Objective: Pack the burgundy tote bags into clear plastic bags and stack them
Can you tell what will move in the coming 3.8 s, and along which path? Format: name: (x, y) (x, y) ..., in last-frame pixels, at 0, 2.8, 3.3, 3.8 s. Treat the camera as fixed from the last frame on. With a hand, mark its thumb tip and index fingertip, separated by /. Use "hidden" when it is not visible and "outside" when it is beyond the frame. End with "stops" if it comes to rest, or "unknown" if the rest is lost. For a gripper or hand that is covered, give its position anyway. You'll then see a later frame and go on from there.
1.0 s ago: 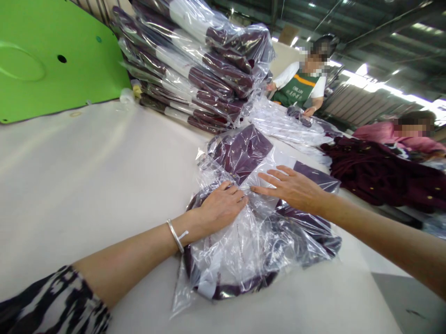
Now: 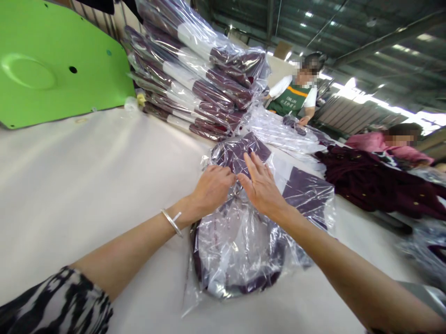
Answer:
burgundy tote bag in clear plastic: (258, 206) (207, 39) (208, 41) (209, 43)
right hand: (239, 177)/(243, 156) outside/(289, 4) (276, 108)/(272, 114) (326, 171)/(314, 180)

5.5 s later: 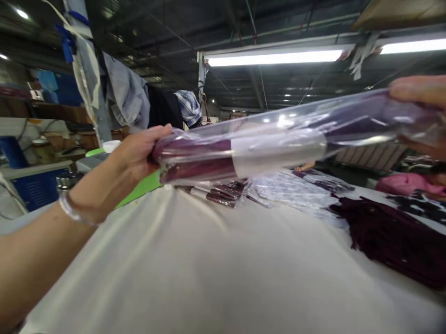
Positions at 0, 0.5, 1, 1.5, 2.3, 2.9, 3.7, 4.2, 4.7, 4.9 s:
burgundy tote bag in clear plastic: (279, 144) outside (237, 281) outside (253, 318) (250, 317) (235, 321) (245, 328) (243, 316) (241, 312)
left hand: (174, 119)/(177, 125) (158, 330)/(160, 311) unknown

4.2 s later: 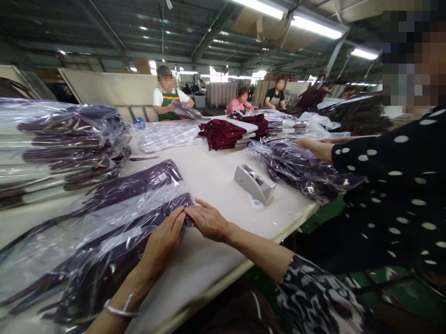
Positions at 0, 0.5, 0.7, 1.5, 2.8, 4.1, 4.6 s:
burgundy tote bag in clear plastic: (105, 237) (103, 233) (103, 233) (114, 234) (110, 238) (89, 268) (84, 297)
left hand: (181, 226)/(185, 215) (174, 226)/(184, 217) (176, 227)/(185, 218) (183, 229)/(189, 222) (188, 227)/(192, 219) outside unknown
right hand: (189, 227)/(182, 214) (262, 175)/(262, 176) (262, 180)/(266, 184) unknown

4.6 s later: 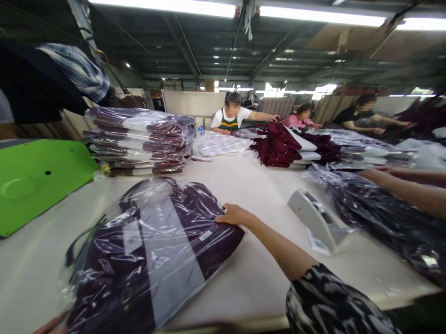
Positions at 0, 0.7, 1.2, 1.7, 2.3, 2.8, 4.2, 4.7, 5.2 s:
burgundy tote bag in clear plastic: (157, 255) (197, 221) (197, 223) (193, 225) (191, 225) (185, 231) (209, 210) (212, 214) (212, 214)
right hand: (217, 217)/(222, 208) (212, 280)/(207, 273) (200, 284)/(197, 275) (187, 268)/(178, 272) (191, 281)/(176, 271) (207, 272)/(178, 269) (231, 235)/(229, 227) (326, 215)/(327, 210) (347, 216)/(352, 211)

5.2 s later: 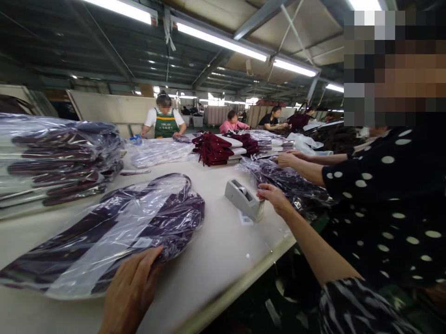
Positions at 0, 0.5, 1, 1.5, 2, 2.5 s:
left hand: (159, 260)/(161, 248) (158, 260)/(162, 252) (156, 278)/(168, 266) (155, 285)/(170, 270) (155, 275)/(167, 262) (164, 259)/(167, 248)
right hand: (257, 192)/(260, 188) (265, 216)/(271, 217) (158, 263)/(171, 247) (164, 265)/(180, 259) (167, 272)/(179, 265) (165, 271)/(184, 256)

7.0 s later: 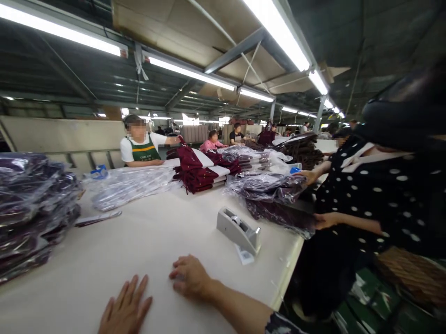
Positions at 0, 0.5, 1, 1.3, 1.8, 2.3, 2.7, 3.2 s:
left hand: (143, 307)/(146, 285) (151, 333)/(156, 307) (149, 332)/(154, 305) outside/(156, 306) (154, 332)/(156, 305) (185, 294)/(193, 280) (181, 283)/(189, 281) (182, 283)/(189, 283)
right hand: (174, 288)/(168, 279) (187, 323)/(180, 311) (193, 330)/(186, 321) (196, 325)/(188, 320) (199, 325)/(189, 321) (199, 297)/(192, 295) (202, 224)/(206, 224) (180, 168)/(183, 170)

